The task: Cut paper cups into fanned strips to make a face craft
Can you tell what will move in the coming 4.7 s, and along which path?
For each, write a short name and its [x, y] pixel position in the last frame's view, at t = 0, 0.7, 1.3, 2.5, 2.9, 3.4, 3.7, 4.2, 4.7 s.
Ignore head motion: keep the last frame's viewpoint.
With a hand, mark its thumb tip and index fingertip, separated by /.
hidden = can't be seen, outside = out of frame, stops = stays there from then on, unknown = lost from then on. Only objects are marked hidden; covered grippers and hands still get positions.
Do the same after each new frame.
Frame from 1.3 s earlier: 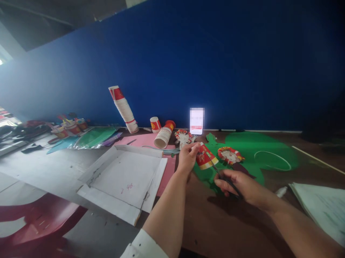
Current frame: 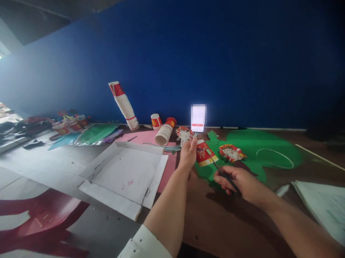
red paper cup with gold rim: [205, 153] [209, 155] [211, 156] [212, 156] [216, 154] [201, 148] [201, 147] [205, 148] [207, 148]
left hand: [197, 136]/[201, 146] [201, 139]/[204, 149] [203, 140]/[205, 151] [203, 139]/[206, 150] [207, 141]/[210, 145] [195, 135]/[197, 136] [194, 135]/[193, 135] [197, 137]/[196, 136] [200, 138]/[198, 137]
right hand: [211, 180]/[216, 181] [211, 176]/[216, 177] [211, 174]/[217, 179] [211, 174]/[219, 180] [212, 170]/[217, 175] [209, 180]/[213, 185] stops

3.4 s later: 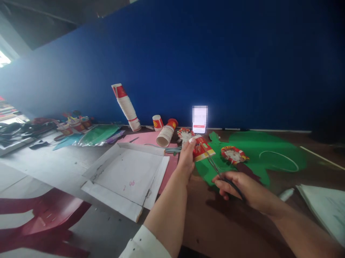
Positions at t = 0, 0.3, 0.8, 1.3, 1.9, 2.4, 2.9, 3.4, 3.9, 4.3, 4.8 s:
red paper cup with gold rim: [203, 149] [203, 148] [206, 149] [208, 150] [208, 150] [209, 150] [209, 150] [208, 151] [213, 154] [214, 156] [216, 156]
left hand: [196, 137]/[198, 138] [195, 137]/[194, 136] [199, 139]/[197, 138] [201, 139]/[200, 139] [199, 139]/[199, 140] [200, 139]/[201, 140] [201, 139]/[201, 141] [200, 139]/[201, 141] [207, 142]/[206, 145] stops
right hand: [211, 182]/[215, 188] [211, 182]/[215, 187] [210, 184]/[212, 183] [211, 181]/[213, 182] [211, 180]/[213, 182] [211, 179]/[213, 181] [212, 179]/[214, 182] [212, 179]/[216, 184] [211, 177]/[218, 182] [212, 175]/[216, 179] [213, 174]/[218, 180]

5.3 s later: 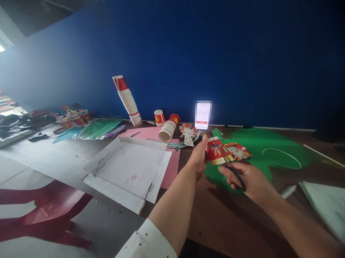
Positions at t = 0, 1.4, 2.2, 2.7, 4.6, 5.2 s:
red paper cup with gold rim: [218, 151] [209, 147] [210, 147] [210, 147] hidden [217, 151]
black-handled scissors: [228, 166] [222, 174] [223, 173] [223, 173] [227, 172] [228, 170]
left hand: [205, 134]/[218, 141] [198, 133]/[210, 134] stops
right hand: [216, 169]/[218, 173] [213, 179]/[214, 178] [213, 177]/[214, 179] [213, 178]/[214, 177] [214, 172]/[216, 177] [215, 172]/[218, 176]

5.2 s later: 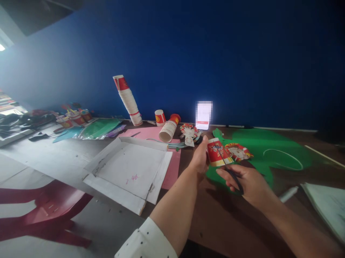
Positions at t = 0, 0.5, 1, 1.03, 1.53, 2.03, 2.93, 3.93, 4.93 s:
red paper cup with gold rim: [218, 152] [217, 150] [210, 148] [211, 148] [211, 147] [211, 148] [219, 153] [219, 153] [212, 149]
left hand: [206, 136]/[220, 142] [203, 134]/[216, 139] [197, 132]/[206, 134] [197, 132]/[206, 134] [198, 132]/[207, 135] [199, 132]/[207, 135] [208, 136]/[214, 142] [205, 135]/[222, 142] [200, 133]/[211, 138]
right hand: [216, 173]/[219, 177] [216, 171]/[218, 176] [214, 179]/[213, 175] [214, 178]/[213, 175] [213, 177]/[213, 177] [212, 177]/[216, 181] [214, 174]/[214, 174] [216, 174]/[215, 173] [213, 176]/[210, 171]

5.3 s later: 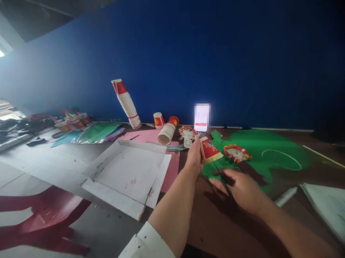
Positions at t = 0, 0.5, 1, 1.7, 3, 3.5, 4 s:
red paper cup with gold rim: [210, 150] [210, 150] [209, 150] hidden [218, 156] [220, 152] [210, 147]
black-handled scissors: [221, 178] [221, 178] [222, 177] [223, 177] [225, 175] [229, 173] [223, 174]
right hand: [213, 182]/[214, 180] [213, 182]/[216, 183] [213, 180]/[217, 185] [212, 178]/[213, 180] [214, 175]/[214, 178] [215, 172]/[216, 175] [212, 176]/[212, 174]

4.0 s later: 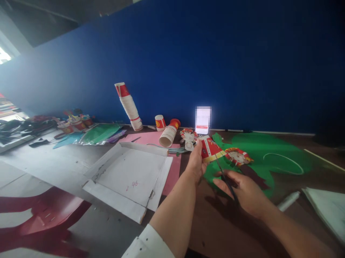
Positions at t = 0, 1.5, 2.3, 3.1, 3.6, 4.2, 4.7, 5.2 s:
red paper cup with gold rim: [211, 150] [218, 153] [218, 155] [220, 157] [220, 157] [212, 152] stops
left hand: [199, 139]/[211, 141] [206, 142]/[217, 146] [204, 141]/[216, 145] [206, 142]/[216, 145] [205, 141]/[218, 146] [199, 138]/[209, 140] stops
right hand: [214, 180]/[213, 177] [215, 178]/[214, 177] [214, 179]/[215, 181] [216, 179]/[217, 182] [216, 178]/[217, 181] [213, 180]/[212, 178] [214, 183]/[215, 183] [213, 181]/[215, 185]

